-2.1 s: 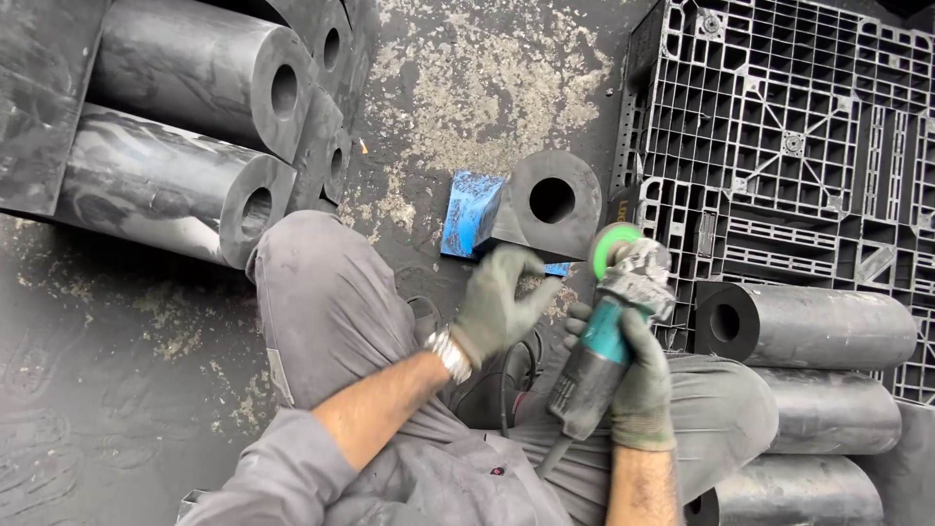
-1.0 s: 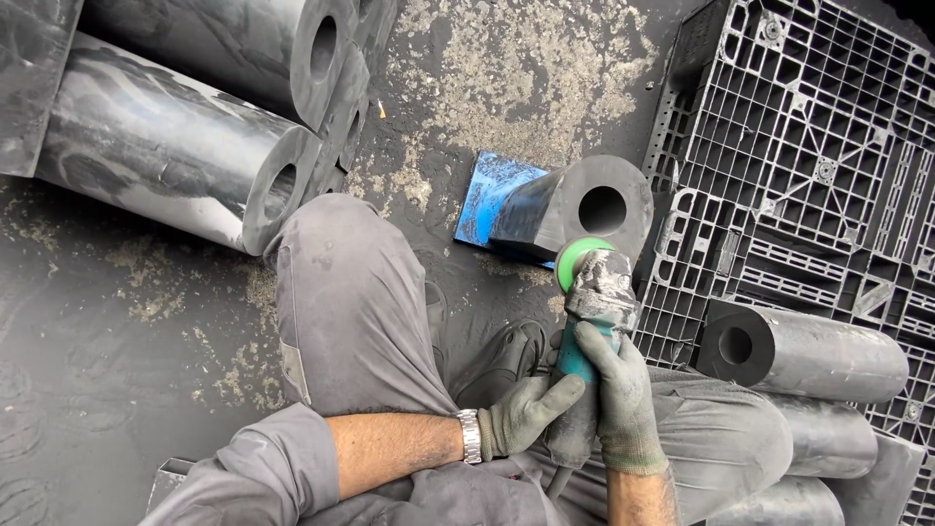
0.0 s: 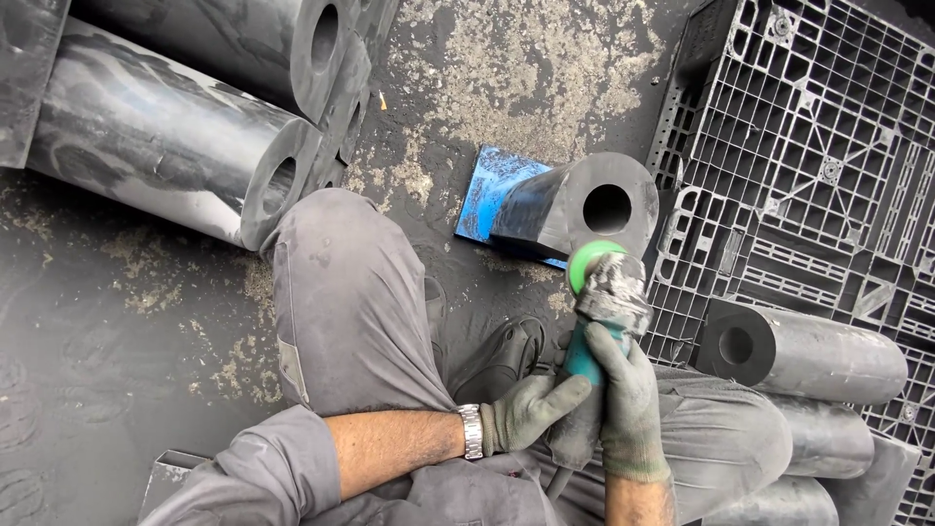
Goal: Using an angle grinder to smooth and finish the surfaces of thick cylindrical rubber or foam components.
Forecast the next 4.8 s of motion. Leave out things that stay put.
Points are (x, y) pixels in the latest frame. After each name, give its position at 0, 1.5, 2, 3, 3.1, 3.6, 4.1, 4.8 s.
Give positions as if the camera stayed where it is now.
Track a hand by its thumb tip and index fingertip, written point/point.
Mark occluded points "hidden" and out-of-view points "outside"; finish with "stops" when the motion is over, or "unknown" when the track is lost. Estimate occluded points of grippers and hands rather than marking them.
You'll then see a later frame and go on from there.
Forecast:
teal angle grinder with green disc: (596, 342) (624, 360) (625, 363) (603, 330) (600, 325) (610, 339) (628, 353) (646, 384)
left hand: (581, 384)/(574, 412) (610, 395)/(595, 426) (613, 395)/(599, 429) (591, 373)/(582, 404) (588, 368)/(580, 403) (595, 374)/(595, 398) (615, 389)/(603, 412) (578, 204)/(564, 154)
right hand: (598, 330)/(582, 323) (631, 339)/(612, 333) (636, 341)/(615, 335) (611, 315)/(597, 311) (603, 313)/(591, 310) (610, 321)/(596, 314) (632, 337)/(614, 330) (665, 379)/(638, 364)

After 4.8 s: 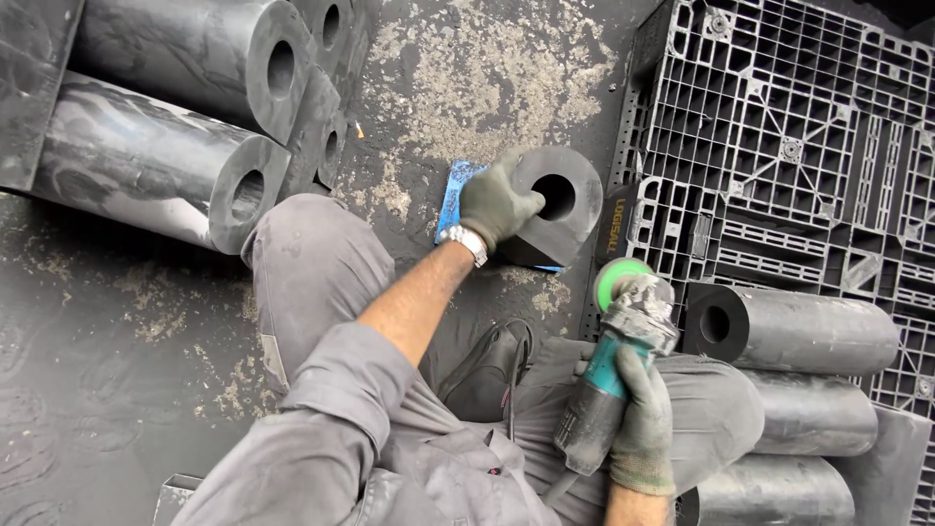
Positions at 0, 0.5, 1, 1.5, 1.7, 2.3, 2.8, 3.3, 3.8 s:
teal angle grinder with green disc: (617, 359) (588, 356) (588, 358) (589, 363) (552, 361) (571, 366) (570, 369) (568, 355) (579, 342)
black D-shaped rubber block with bore: (548, 206) (543, 229) stops
left hand: (540, 194)/(524, 148) (576, 205)/(576, 179) (581, 190)/(578, 177) stops
right hand: (632, 352)/(609, 342) (585, 344)/(573, 338) (581, 346)/(573, 338) (580, 352)/(573, 344) (547, 353)/(545, 342) (559, 361)/(556, 348) (560, 366)/(556, 355) (555, 347)/(550, 337) (572, 334)/(561, 326)

